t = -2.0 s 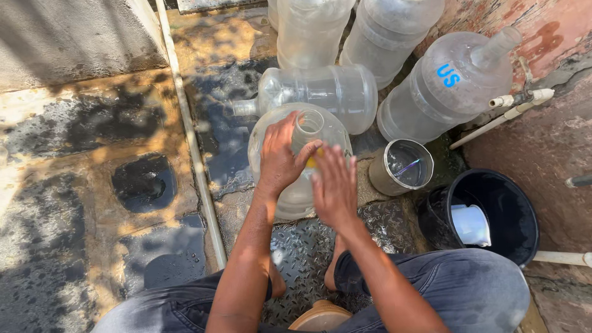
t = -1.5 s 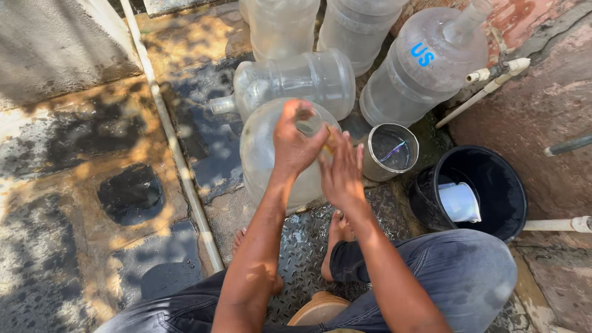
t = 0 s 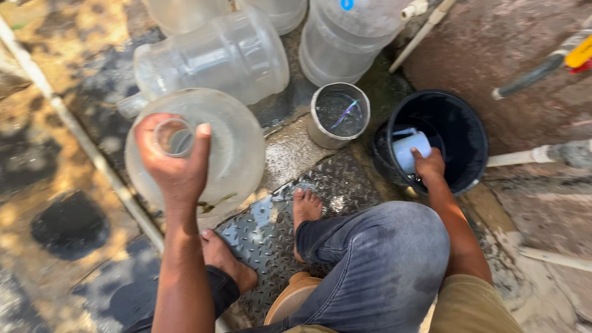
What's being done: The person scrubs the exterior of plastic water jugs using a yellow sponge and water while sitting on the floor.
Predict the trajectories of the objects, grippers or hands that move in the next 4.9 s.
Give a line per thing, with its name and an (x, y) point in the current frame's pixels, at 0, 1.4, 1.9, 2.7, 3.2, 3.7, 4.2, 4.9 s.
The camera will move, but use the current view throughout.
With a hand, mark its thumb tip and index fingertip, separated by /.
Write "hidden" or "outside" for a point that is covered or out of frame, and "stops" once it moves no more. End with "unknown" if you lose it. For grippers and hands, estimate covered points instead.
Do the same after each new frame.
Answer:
clear plastic water jug: (196, 157) (194, 151) (185, 141) (197, 114) (247, 79) (262, 26) outside outside
yellow sponge: hidden (392, 115) (202, 178) hidden hidden (452, 49) hidden hidden
left hand: (203, 129)/(172, 123) (242, 89)/(206, 65) (198, 89)/(162, 81) (71, 175)/outside (74, 136)/(61, 130) (240, 157)/(229, 132) (235, 135)/(223, 107) (221, 119)/(207, 90)
right hand: (407, 148)/(420, 153) (387, 118)/(374, 83) (207, 187)/(206, 151) (286, 119)/(269, 122) (389, 16)/(373, 17) outside (245, 108)/(236, 104) (230, 126)/(223, 121)

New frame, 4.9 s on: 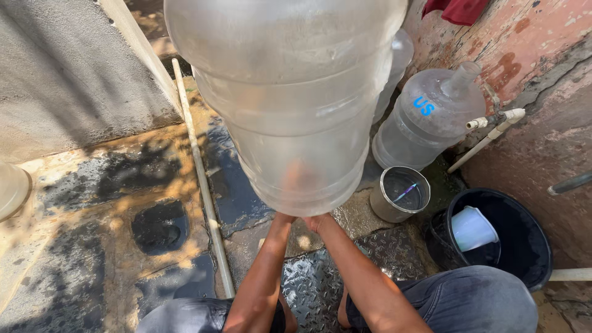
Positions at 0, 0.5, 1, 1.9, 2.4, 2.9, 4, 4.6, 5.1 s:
clear plastic water jug: (291, 97) (314, 88) (322, 176) (327, 193) (335, 193) (319, 184) (327, 185) (322, 186) (323, 180)
yellow sponge: hidden hidden hidden (328, 138) (298, 149) hidden (362, 151) (354, 145) (336, 139)
left hand: (311, 172)/(303, 153) (300, 179)/(293, 158) (264, 164)/(267, 145) (296, 184)/(277, 157) (301, 189)/(283, 157) (284, 186)/(265, 157) (338, 213)/(325, 187) (293, 172)/(280, 141) (307, 176)/(297, 170)
right hand: (300, 188)/(295, 184) (317, 180)/(310, 178) (380, 160)/(370, 149) (320, 155)/(326, 128) (302, 168)/(301, 136) (289, 204)/(286, 165) (353, 165)/(369, 136) (348, 159)/(360, 130) (330, 159)/(336, 129)

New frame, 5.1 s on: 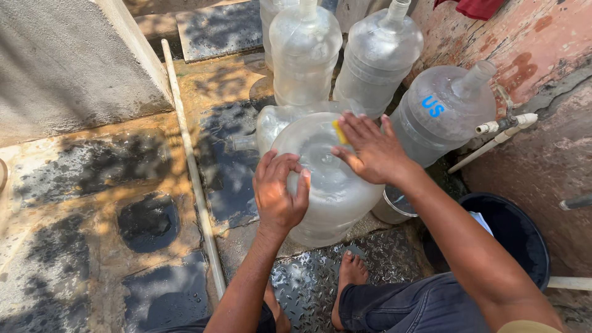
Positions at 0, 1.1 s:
clear plastic water jug: (326, 178) (355, 188)
yellow sponge: (340, 132) (359, 132)
left hand: (310, 175)/(299, 168) (343, 239)/(349, 193)
right hand: (334, 155)/(340, 120) (345, 153)/(357, 120)

